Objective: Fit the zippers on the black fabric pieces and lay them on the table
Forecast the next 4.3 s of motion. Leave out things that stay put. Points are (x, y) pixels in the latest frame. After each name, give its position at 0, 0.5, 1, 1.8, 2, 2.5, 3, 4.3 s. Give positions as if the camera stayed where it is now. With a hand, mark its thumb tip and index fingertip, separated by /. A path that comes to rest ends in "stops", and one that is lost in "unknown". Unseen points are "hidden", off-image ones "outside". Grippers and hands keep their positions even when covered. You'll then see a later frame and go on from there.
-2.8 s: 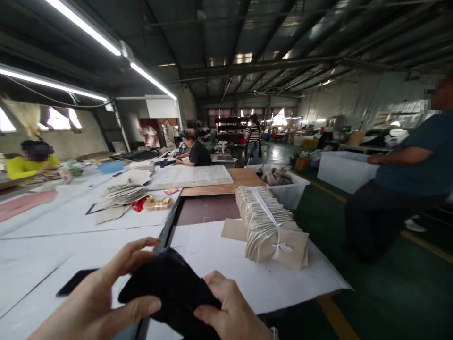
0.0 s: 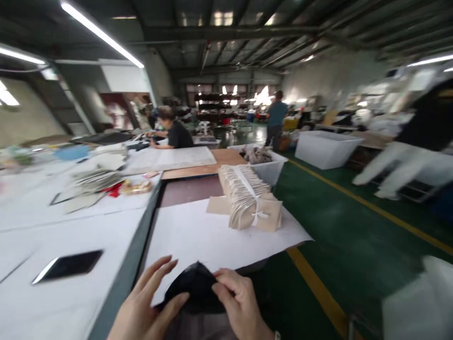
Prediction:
black fabric piece with zipper: (195, 288) (163, 329) (151, 338) outside outside outside outside outside
left hand: (181, 292)/(179, 268) (150, 333)/(150, 331) outside/(139, 313) (140, 336)/(137, 307) (137, 337)/(134, 309) (142, 332)/(132, 307) (135, 337)/(128, 313) outside/(134, 314)
right hand: (213, 284)/(207, 301) (183, 313)/(178, 327) (165, 329)/(163, 313) (156, 335)/(142, 339) (156, 335)/outside (150, 321)/(139, 332) (146, 329)/(131, 335) (149, 318)/(139, 337)

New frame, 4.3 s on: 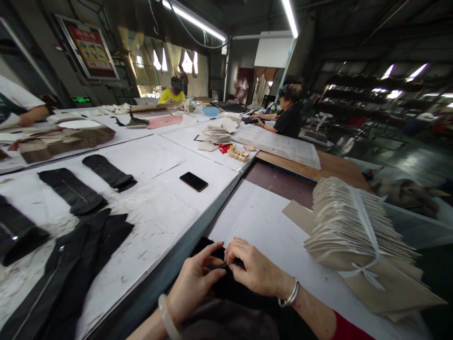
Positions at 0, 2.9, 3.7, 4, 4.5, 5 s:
black fabric piece with zipper: (226, 281) hidden (215, 304) (220, 299) (220, 301) (222, 294)

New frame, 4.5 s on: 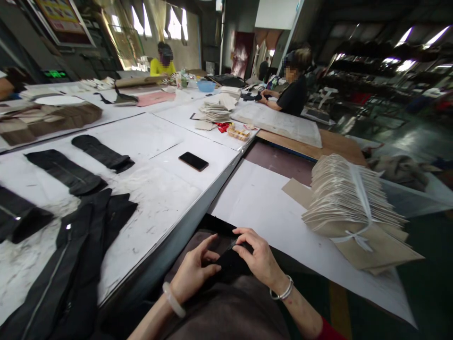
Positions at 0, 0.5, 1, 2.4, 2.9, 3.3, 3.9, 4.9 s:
black fabric piece with zipper: (228, 264) (230, 259) (236, 254) (232, 241) (218, 235) (216, 238) (218, 236) hidden
left hand: (219, 267)/(216, 235) (217, 264)/(215, 237) (231, 256)/(227, 229) (233, 239)/(221, 218) (213, 229)/(206, 208) (215, 231)/(207, 208) (214, 229)/(207, 205) (227, 162)/(202, 117)
right hand: (238, 246)/(238, 248) (240, 243)/(236, 244) (243, 245)/(241, 249) (235, 240)/(237, 229) (229, 229)/(229, 236) (225, 228)/(225, 237) (226, 225)/(227, 232) unknown

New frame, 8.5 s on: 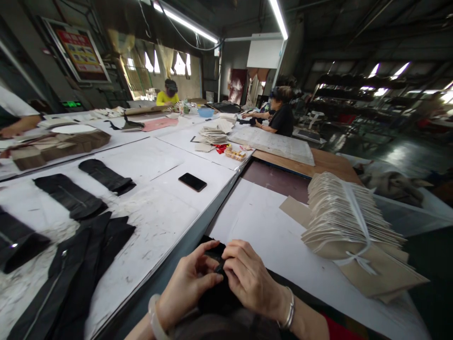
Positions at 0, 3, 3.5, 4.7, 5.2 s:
black fabric piece with zipper: (218, 285) (175, 280) (98, 262) stops
black fabric piece with zipper: (14, 238) (14, 238) (14, 238) outside hidden
left hand: (222, 276)/(220, 244) (117, 242)/(111, 217) (31, 239)/(5, 227) outside outside/(11, 180)
right hand: (230, 268)/(225, 273) (226, 283)/(229, 275) (124, 278)/(132, 281) unknown

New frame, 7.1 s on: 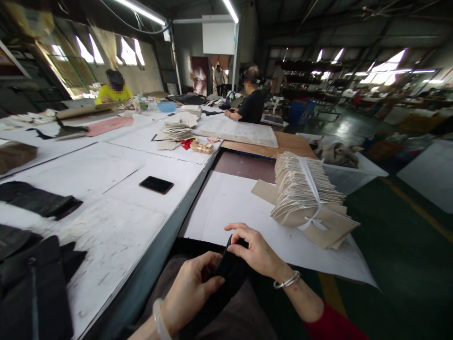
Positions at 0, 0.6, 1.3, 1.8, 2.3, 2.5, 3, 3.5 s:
black fabric piece with zipper: (223, 283) (227, 272) (227, 254) (226, 254) (231, 254) (235, 253) (233, 259) (233, 260)
left hand: (223, 281)/(225, 272) (227, 260)/(224, 262) (225, 246)/(220, 248) (228, 245)/(223, 249) (236, 241)/(231, 248) (236, 240)/(233, 248) (239, 243)/(231, 252) (238, 244)/(228, 248)
right hand: (230, 247)/(233, 249) (229, 246)/(234, 248) (237, 236)/(234, 232) (238, 233)/(233, 236) (240, 232)/(240, 236) (238, 234)/(240, 236) (237, 239)/(238, 237) (235, 239)/(234, 235)

